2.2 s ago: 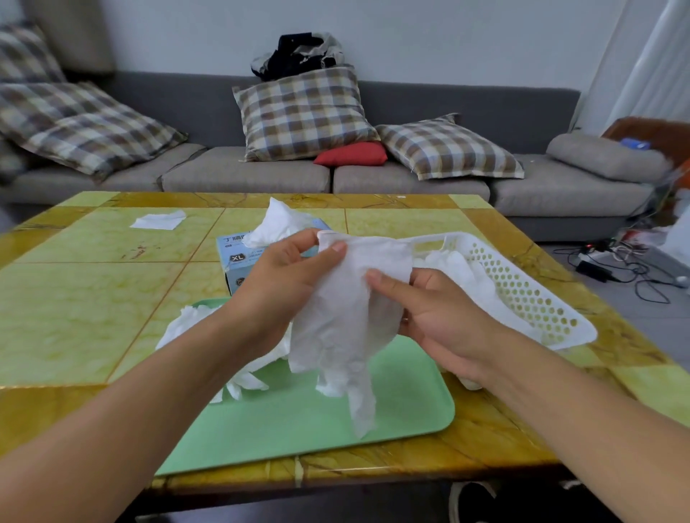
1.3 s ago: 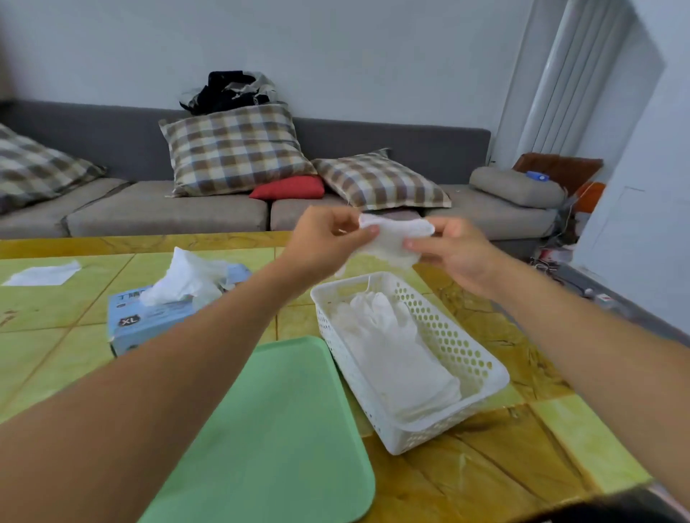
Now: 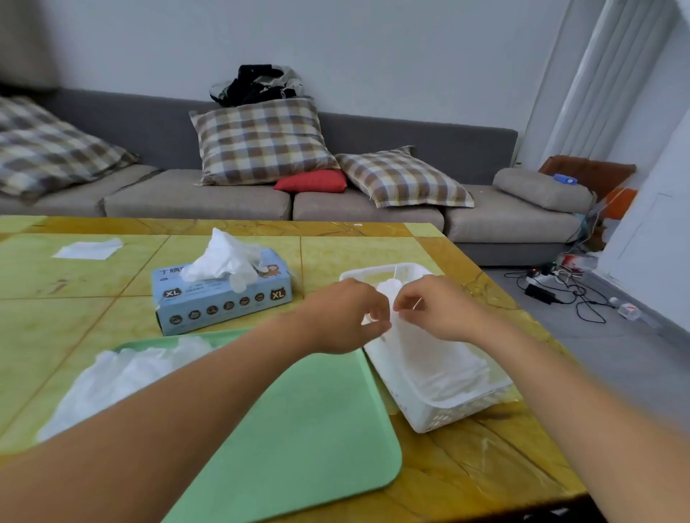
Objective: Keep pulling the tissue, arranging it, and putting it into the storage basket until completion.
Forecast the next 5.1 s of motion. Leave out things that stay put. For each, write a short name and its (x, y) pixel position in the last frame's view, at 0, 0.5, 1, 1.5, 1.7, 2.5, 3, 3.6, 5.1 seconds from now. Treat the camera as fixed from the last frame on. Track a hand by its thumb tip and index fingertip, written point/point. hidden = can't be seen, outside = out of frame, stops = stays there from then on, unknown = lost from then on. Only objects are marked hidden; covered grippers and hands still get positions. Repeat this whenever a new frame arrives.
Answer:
white disposable glove: hidden (101, 395) (97, 451) (241, 404) (266, 399) (284, 386) (298, 433) (295, 448) (295, 448)
white disposable glove: hidden hidden hidden hidden hidden hidden hidden (142, 399) (252, 362)
left hand: (387, 322)/(385, 325) (86, 385)/(115, 359) (107, 403)/(139, 363) (253, 360)/(275, 360) (266, 366)/(283, 373) (262, 422)/(272, 415) (275, 450)/(286, 463) (181, 318)/(184, 326) (237, 338)/(233, 324)
right hand: (404, 313)/(398, 320) (87, 462)/(103, 425) (183, 390)/(181, 414) (259, 366)/(249, 352) (291, 343)/(278, 359) (330, 410)/(309, 416) (303, 384)/(298, 376) (175, 406)/(182, 370) (285, 322)/(268, 338)

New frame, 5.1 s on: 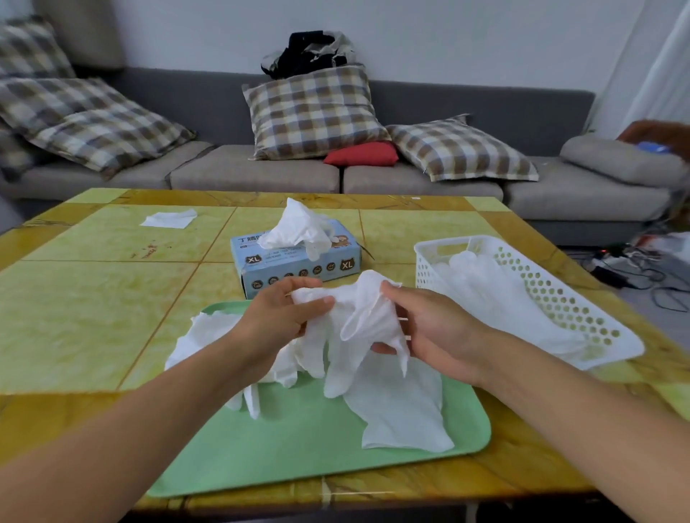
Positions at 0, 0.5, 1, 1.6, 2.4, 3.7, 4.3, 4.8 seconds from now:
white disposable glove: (354, 321) (365, 287) (380, 322) (388, 356) (396, 342) (402, 382) stops
left hand: (332, 299)/(324, 286) (372, 292)/(372, 271) (354, 278)/(377, 276) (388, 307)/(395, 313) (361, 331)/(375, 337) (378, 396)/(375, 364) (373, 396)/(370, 366) (371, 396)/(367, 367)
right hand: (379, 286)/(360, 302) (386, 270)/(364, 275) (382, 278)/(366, 295) (388, 319)/(374, 320) (427, 359)/(403, 360) (393, 324)/(388, 296) (379, 318)/(376, 320) (366, 315)/(368, 316)

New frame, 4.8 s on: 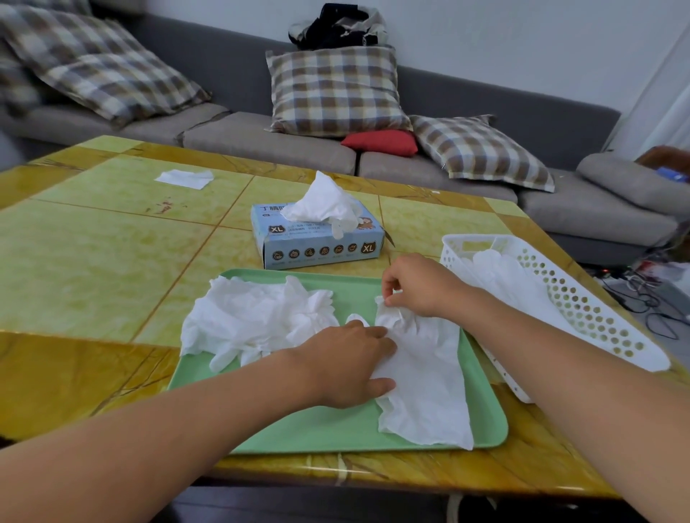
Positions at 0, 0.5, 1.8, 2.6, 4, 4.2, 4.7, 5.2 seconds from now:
white disposable glove: hidden hidden (447, 350) (594, 273) (563, 331) (563, 331) hidden hidden
white disposable glove: (420, 372) (421, 372) (437, 344) (580, 265) (563, 328) (563, 328) hidden hidden
white disposable glove: hidden hidden hidden hidden hidden hidden (250, 313) (326, 365)
left hand: (388, 380)/(382, 351) (390, 380)/(386, 348) (410, 345)/(402, 363) (578, 181)/(572, 180) (555, 323)/(540, 324) (391, 265)/(388, 271) (228, 286)/(264, 268) (252, 300)/(258, 293)
right hand: (386, 301)/(388, 301) (393, 307)/(396, 306) (438, 368)/(431, 376) (590, 188)/(555, 180) (512, 336)/(501, 318) (513, 276)/(497, 256) (260, 329)/(272, 342) (373, 356)/(362, 362)

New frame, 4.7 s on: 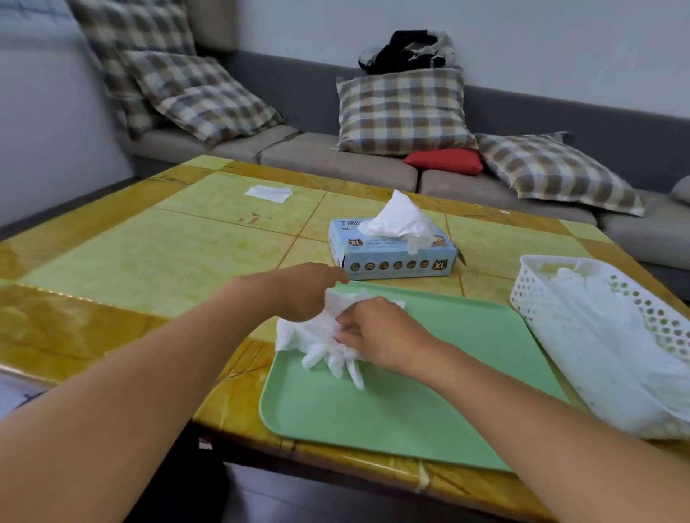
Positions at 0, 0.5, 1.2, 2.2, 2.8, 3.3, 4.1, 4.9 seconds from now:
white disposable glove: (334, 318) (406, 373) (470, 330) (528, 319) (528, 313) (505, 317) (522, 341) (492, 349)
left hand: (314, 291)/(344, 278) (333, 306)/(338, 301) (482, 274)/(476, 293) (553, 278)/(544, 280) (481, 237)/(479, 266) (500, 246)/(517, 253) (515, 293)/(524, 302) (456, 381)/(469, 381)
right hand: (342, 333)/(352, 347) (455, 369)/(442, 375) (477, 326)/(463, 318) (515, 279)/(486, 245) (538, 265)/(537, 273) (541, 278)/(521, 259) (534, 309)/(501, 299) (513, 395)/(501, 390)

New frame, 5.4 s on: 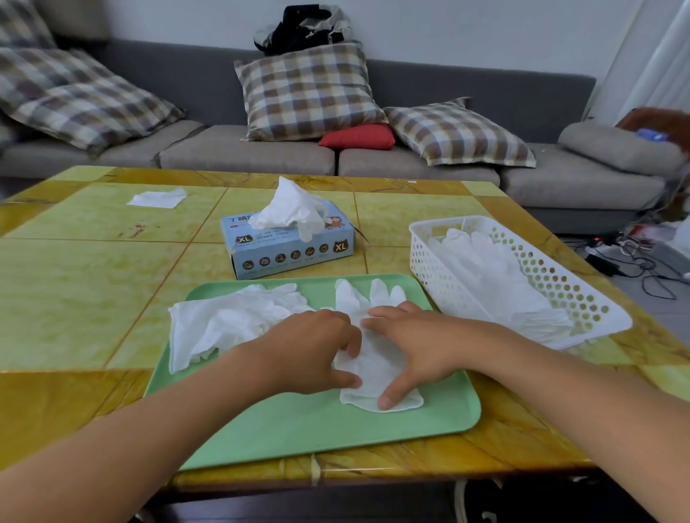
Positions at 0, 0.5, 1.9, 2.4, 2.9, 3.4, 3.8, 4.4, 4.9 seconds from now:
white disposable glove: (375, 354) (381, 375) (381, 375) (381, 375) (381, 375) (381, 375) (381, 375) (370, 352) (379, 306)
white disposable glove: (237, 318) (237, 318) (356, 283) (370, 295) (372, 249) (369, 319) (367, 323) (368, 341) (374, 299)
left hand: (362, 381)/(357, 353) (202, 291)/(227, 287) (374, 254)/(378, 258) (370, 262)/(372, 251) (348, 213)/(345, 212) (337, 338)/(342, 337) (332, 337)/(341, 338) (348, 393)/(351, 376) (361, 242)/(364, 246)
right hand: (380, 407)/(359, 317) (237, 299)/(234, 293) (365, 292)/(328, 272) (396, 247)/(378, 245) (392, 208)/(386, 207) (405, 341)/(386, 349) (402, 334)/(384, 339) (393, 394)/(386, 382) (388, 239)/(373, 264)

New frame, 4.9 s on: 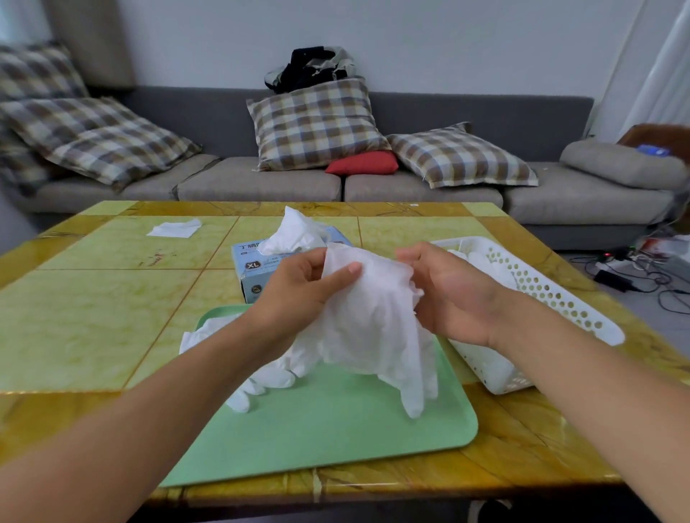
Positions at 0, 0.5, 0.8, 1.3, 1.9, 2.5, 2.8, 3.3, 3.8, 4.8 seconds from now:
white disposable glove: (375, 324) (397, 251) (440, 252) (501, 240) (508, 280) (502, 317) (496, 306) stops
white disposable glove: (372, 318) (392, 250) (432, 249) (492, 236) (503, 279) (498, 312) (494, 302) stops
crumpled white disposable gloves: (248, 367) (248, 367) (248, 367) (248, 367) (248, 367) (248, 367) (248, 367) (210, 367) (220, 364) (233, 340)
left hand: (358, 265)/(362, 268) (396, 203)/(395, 199) (429, 183)/(435, 181) (495, 156)/(486, 160) (491, 312)/(493, 300) (481, 302)/(470, 287) (476, 270)/(464, 276) (212, 360)/(221, 315) (231, 385)/(248, 325) (252, 319)/(249, 322)
right hand: (382, 262)/(369, 286) (406, 213)/(391, 199) (455, 181)/(437, 182) (517, 155)/(503, 148) (534, 304)/(524, 297) (498, 333)/(466, 289) (491, 312)/(462, 270) (219, 374)/(224, 351) (257, 335)/(247, 319) (260, 307)/(250, 318)

